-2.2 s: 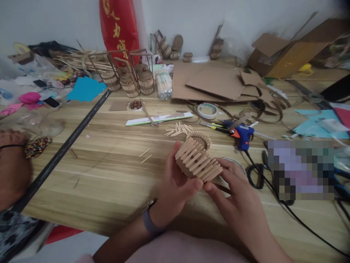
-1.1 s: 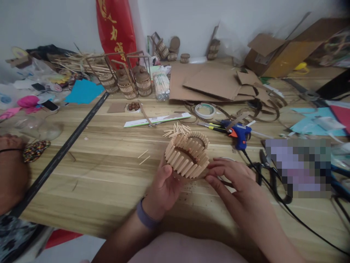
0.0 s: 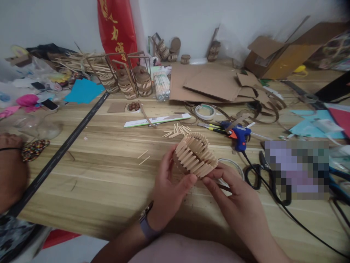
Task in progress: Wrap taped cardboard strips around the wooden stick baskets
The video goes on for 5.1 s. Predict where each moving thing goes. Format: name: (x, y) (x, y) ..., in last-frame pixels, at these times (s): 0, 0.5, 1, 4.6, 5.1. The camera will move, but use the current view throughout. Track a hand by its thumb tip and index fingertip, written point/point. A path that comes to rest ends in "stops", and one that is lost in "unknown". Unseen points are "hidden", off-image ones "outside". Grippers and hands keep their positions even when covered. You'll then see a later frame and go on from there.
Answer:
large wooden stick basket: (195, 159) (195, 162) (192, 170) (187, 160) (186, 157)
taped cardboard strip: (223, 188) (225, 195) hidden (189, 177) (191, 173)
left hand: (191, 170)/(175, 147) (203, 183)/(176, 151) (202, 190)/(167, 150) (172, 152)/(187, 149) (184, 166)/(190, 150)
right hand: (205, 177)/(204, 181) (206, 182)/(204, 185) (217, 181)/(205, 176) (207, 171)/(202, 155) (203, 169)/(205, 156)

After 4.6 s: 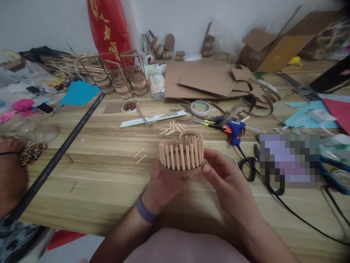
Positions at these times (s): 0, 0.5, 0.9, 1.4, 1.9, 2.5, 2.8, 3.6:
taped cardboard strip: (183, 172) (185, 168) (188, 171) (187, 167) (186, 164) (193, 177) (177, 174) (187, 179)
left hand: (167, 149)/(182, 145) (177, 161)/(183, 146) (185, 169)/(177, 141) (176, 157)/(184, 145) (176, 154)/(186, 152) (189, 179)/(183, 149) (187, 173)/(169, 145) (188, 179)/(172, 143)
right hand: (199, 165)/(195, 150) (196, 164)/(198, 151) (196, 165)/(200, 161) (203, 160)/(204, 162) (201, 163)/(198, 158) (204, 165)/(202, 162) (206, 165)/(207, 167) (214, 159)/(214, 161)

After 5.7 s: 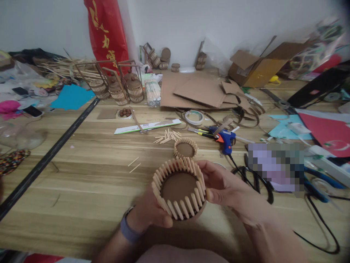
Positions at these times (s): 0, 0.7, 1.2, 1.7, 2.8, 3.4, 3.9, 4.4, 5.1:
large wooden stick basket: (179, 190) (181, 170) (164, 176) (175, 182) (171, 156) stops
small wooden stick basket: (185, 148) (185, 148) (184, 150) (169, 134) stops
taped cardboard strip: (189, 220) (190, 185) (172, 187) hidden hidden hidden hidden hidden hidden
tangle of curled cardboard scraps: (246, 117) (246, 117) (246, 117) (246, 117) (246, 117) (246, 117) (247, 114) (250, 112) (259, 113)
left hand: (173, 229)/(189, 167) (187, 179)/(177, 157) (164, 183)/(157, 159) (180, 202)/(171, 163) (170, 168)/(173, 158) (171, 169)/(175, 162) stops
right hand: (206, 196)/(188, 170) (194, 170)/(190, 160) (192, 162)/(188, 156) (175, 140)/(173, 142) (189, 169)/(186, 171) (246, 173)/(249, 180) (227, 121)/(230, 116) (254, 113)/(253, 112) (274, 122)/(271, 116)

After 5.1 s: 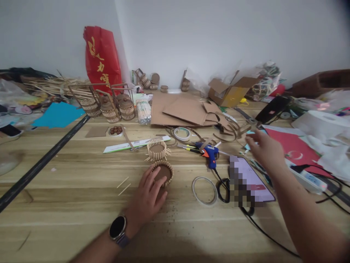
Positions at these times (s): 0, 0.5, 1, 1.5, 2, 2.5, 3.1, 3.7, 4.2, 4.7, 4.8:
long curved cardboard strip: hidden (202, 131) (177, 197) (171, 207) (165, 217) (157, 230) (146, 239) (146, 243) (142, 245) (139, 249) (139, 255)
tangle of curled cardboard scraps: (232, 131) (225, 137) stops
large black-handled scissors: (234, 188) (234, 188) (234, 188) (234, 188) (234, 188) (234, 188) (234, 188) (233, 189) (244, 207) (216, 224) (210, 223)
left hand: (163, 189)/(166, 178) (163, 190)/(167, 180) (165, 198)/(168, 184) (175, 211)/(179, 201) (173, 208)/(179, 203) (176, 201)/(184, 201) (180, 207)/(180, 220) (181, 209)/(178, 223) (181, 209)/(179, 224) stops
right hand: (245, 138)/(243, 133) (202, 142)/(201, 146) (194, 196)/(193, 204) (212, 131)/(213, 129) (194, 127)/(196, 129) (180, 207)/(184, 212) (224, 204)/(226, 209) (229, 198)/(233, 205) (242, 204)/(247, 219) (238, 248)/(207, 234) (235, 248)/(203, 231)

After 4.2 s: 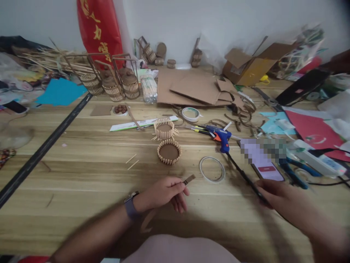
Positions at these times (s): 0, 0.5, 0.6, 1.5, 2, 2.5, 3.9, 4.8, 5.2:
long curved cardboard strip: (153, 212) (151, 214) (151, 218) (160, 199) (157, 202) (147, 199) (106, 163) stops
large black-handled scissors: (253, 186) (225, 198) (220, 198) (210, 204) (205, 204) (226, 194) (265, 198) stops
thin roll of white tape: (212, 169) (212, 169) (212, 169) (212, 169) (212, 169) (212, 169) (210, 175) (219, 185) (215, 186)
left hand: (189, 184)/(186, 197) (190, 183)/(186, 197) (191, 184)/(187, 198) (188, 183)/(191, 193) (188, 186)/(191, 197) (176, 182)/(182, 185) (202, 182)/(200, 179) (185, 181)/(185, 184) (187, 184)/(186, 185)
right hand: (249, 183)/(252, 196) (244, 218)/(212, 206) (242, 218)/(209, 203) (201, 220)/(204, 210) (194, 212)/(202, 211) (219, 199)/(221, 193) (206, 188)/(204, 190) (222, 180)/(219, 180) (217, 182)/(215, 182)

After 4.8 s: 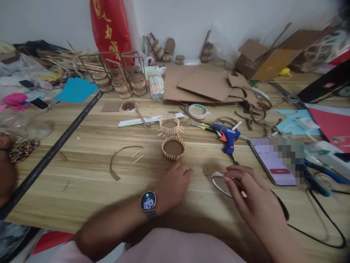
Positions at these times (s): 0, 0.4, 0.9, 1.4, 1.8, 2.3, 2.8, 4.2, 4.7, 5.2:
thin roll of white tape: (223, 184) (219, 184) (218, 184) (227, 208) (219, 207) (213, 203) (212, 200) (205, 201) (205, 199) (208, 199)
left hand: (188, 178)/(189, 181) (191, 181)/(190, 182) (193, 180)/(193, 181) (198, 177)/(195, 180) (210, 185)/(208, 185) (212, 190)/(208, 191) (209, 190)/(208, 189) (201, 190)/(202, 184) stops
right hand: (227, 179)/(224, 178) (222, 181)/(219, 180) (219, 180)/(217, 181) (219, 178)/(219, 185) (215, 181)/(216, 186) (213, 183)/(213, 188) (212, 182)/(212, 188) (201, 183)/(207, 193) (198, 184)/(204, 194) (195, 183)/(205, 193)

